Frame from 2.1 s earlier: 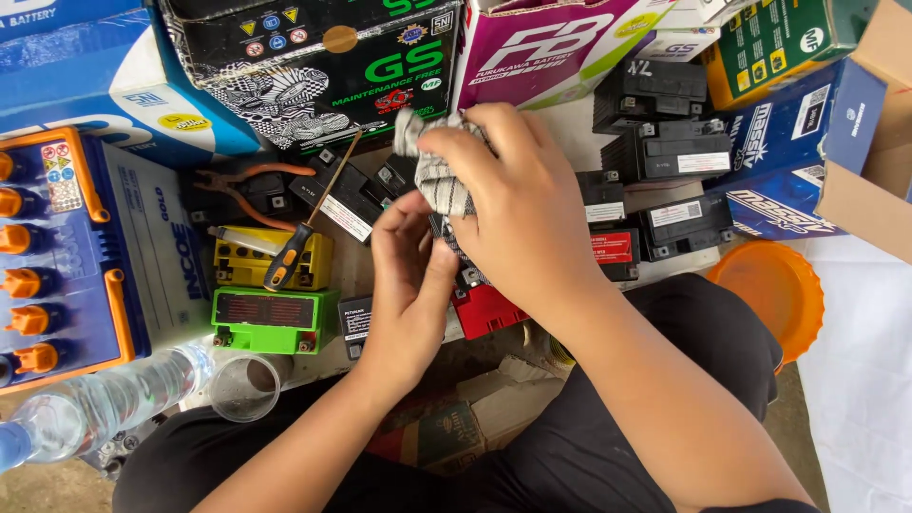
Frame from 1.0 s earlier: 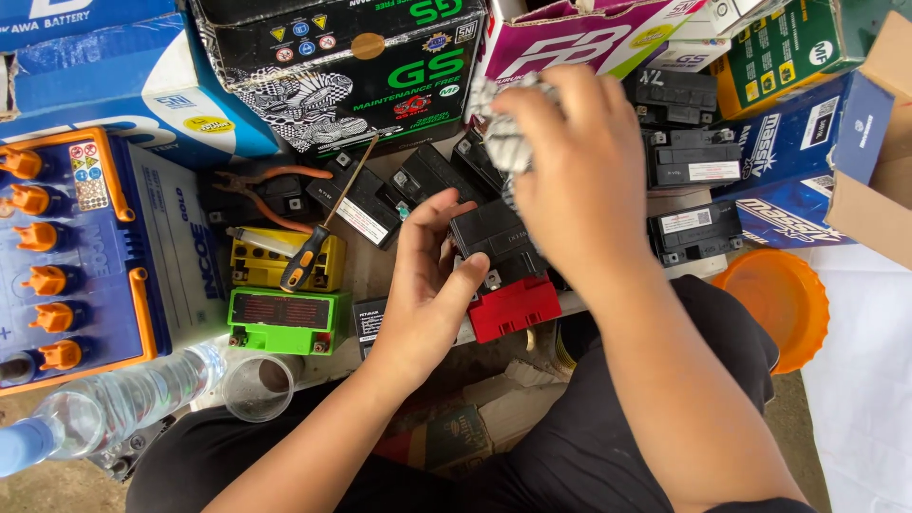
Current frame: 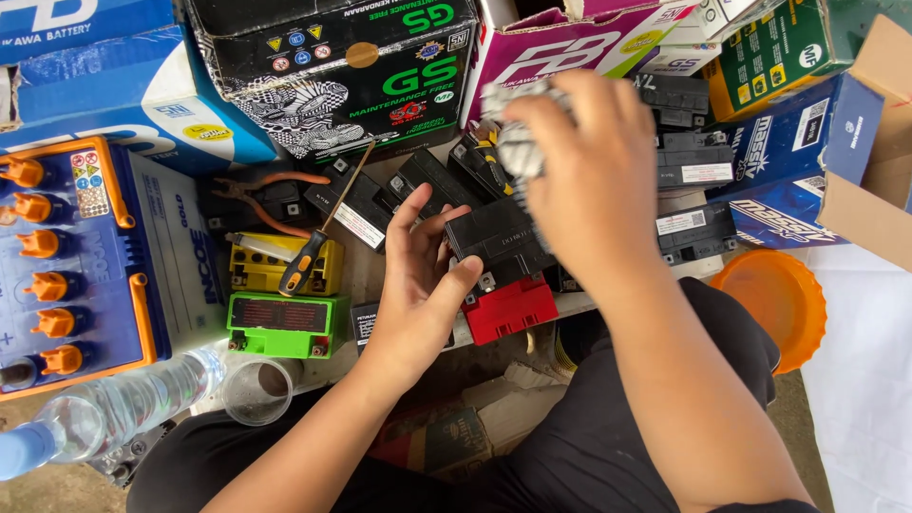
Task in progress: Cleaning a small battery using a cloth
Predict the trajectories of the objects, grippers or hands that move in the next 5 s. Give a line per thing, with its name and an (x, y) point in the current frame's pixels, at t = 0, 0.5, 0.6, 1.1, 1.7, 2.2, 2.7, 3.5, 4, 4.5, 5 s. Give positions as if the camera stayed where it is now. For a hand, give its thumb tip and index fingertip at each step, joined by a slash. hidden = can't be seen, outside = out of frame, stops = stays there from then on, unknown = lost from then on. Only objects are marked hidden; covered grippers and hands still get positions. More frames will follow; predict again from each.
white checkered cloth: (517, 135) (444, 188) (470, 179) (585, 144) (603, 177) (538, 268) (565, 289) (535, 249) (500, 239) (515, 241) (513, 242)
small red battery with black top: (504, 265) (496, 286) (497, 280) (510, 256) (516, 258) (511, 258) (514, 256) (497, 260) (484, 266) stops
left hand: (469, 270)/(429, 191) (468, 273)/(436, 192) (469, 271)/(433, 194) (462, 266)/(431, 191) (469, 270)/(449, 197) (470, 268)/(472, 209) (470, 268)/(476, 205) (468, 269)/(471, 208) (475, 269)/(452, 192) (393, 263)/(376, 270) (411, 250)/(391, 221)
right hand: (546, 159)/(513, 112) (461, 202)/(428, 166) (476, 192)/(459, 146) (588, 151)/(580, 92) (610, 192)/(609, 133) (541, 303)/(522, 231) (568, 298)/(565, 231) (538, 269)/(522, 206) (509, 263)/(487, 206) (521, 258)/(497, 198) (521, 269)/(494, 204)

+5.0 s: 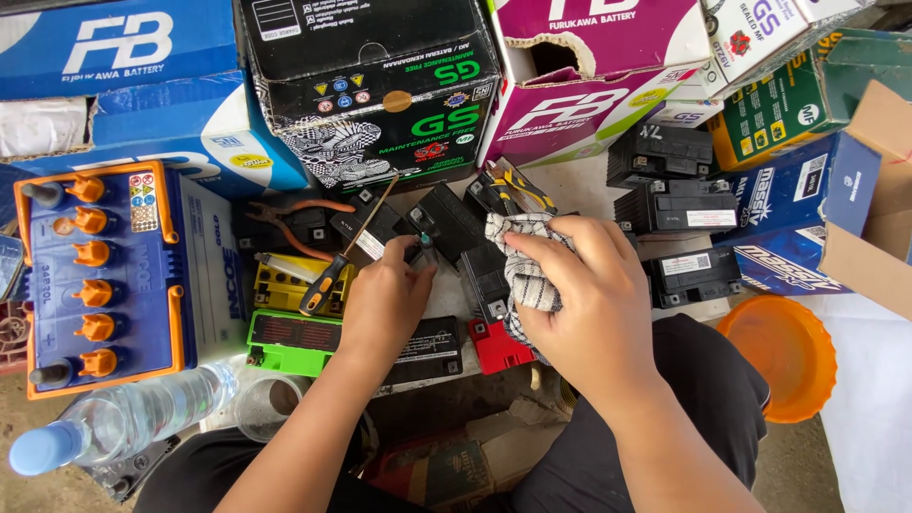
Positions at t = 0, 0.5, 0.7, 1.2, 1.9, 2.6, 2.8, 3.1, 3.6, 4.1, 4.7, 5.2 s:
white checkered cloth: (527, 271) (529, 269) (528, 269) (530, 269) (532, 271) (529, 267) (514, 274) (515, 270) (493, 279) (503, 285) (570, 283) (583, 285)
small red battery with black top: (499, 295) (499, 295) (499, 295) (499, 295) (499, 295) (499, 295) (496, 302) (491, 300) (496, 297) (508, 294) (521, 285) (526, 287)
syringe with green tip: (419, 248) (431, 242) (435, 227) (434, 216) (439, 215) (430, 222) stops
left hand: (428, 274)/(411, 245) (437, 253)/(425, 241) (442, 236)/(427, 225) (441, 216)/(432, 201) (449, 225)/(440, 188) (482, 293)/(479, 237) (482, 293)/(480, 244) (484, 295)/(471, 238) (481, 294)/(467, 234) stops
right hand: (533, 296)/(511, 235) (531, 298)/(511, 238) (531, 303)/(514, 239) (531, 298)/(513, 235) (531, 302)/(513, 236) (532, 297)/(513, 235) (519, 313)/(498, 254) (516, 297)/(498, 240) (493, 314)/(478, 261) (502, 318)/(488, 257) (570, 302)/(556, 241) (579, 302)/(569, 245)

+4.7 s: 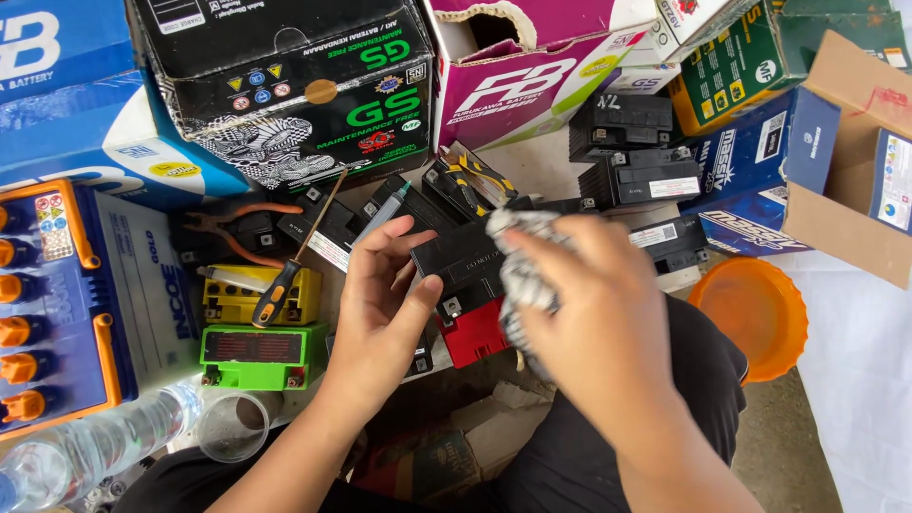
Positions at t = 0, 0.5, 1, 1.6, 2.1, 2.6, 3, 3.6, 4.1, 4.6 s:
white checkered cloth: (527, 278) (540, 279) (464, 295) (578, 271) (421, 359) (385, 259) (412, 314) (425, 333) (407, 297) (395, 331)
small red battery with black top: (477, 282) (484, 284) (492, 281) (479, 286) (484, 289) (484, 289) (441, 303) (440, 307) (441, 307) (433, 312)
left hand: (432, 289)/(411, 224) (432, 289)/(415, 225) (437, 292)/(427, 237) (428, 293)/(422, 240) (458, 445)/(390, 314) (392, 271)/(365, 231) (425, 323)/(409, 281) (439, 338)/(413, 317) (420, 308)/(401, 280) (399, 345)/(393, 317)
right hand: (529, 297)/(508, 234) (539, 296)/(522, 237) (466, 329)/(446, 266) (573, 266)/(572, 212) (435, 408)/(423, 273) (467, 236)/(459, 191) (466, 228)/(455, 219) (463, 228)/(453, 223) (466, 219)/(460, 213) (467, 218)/(457, 213)

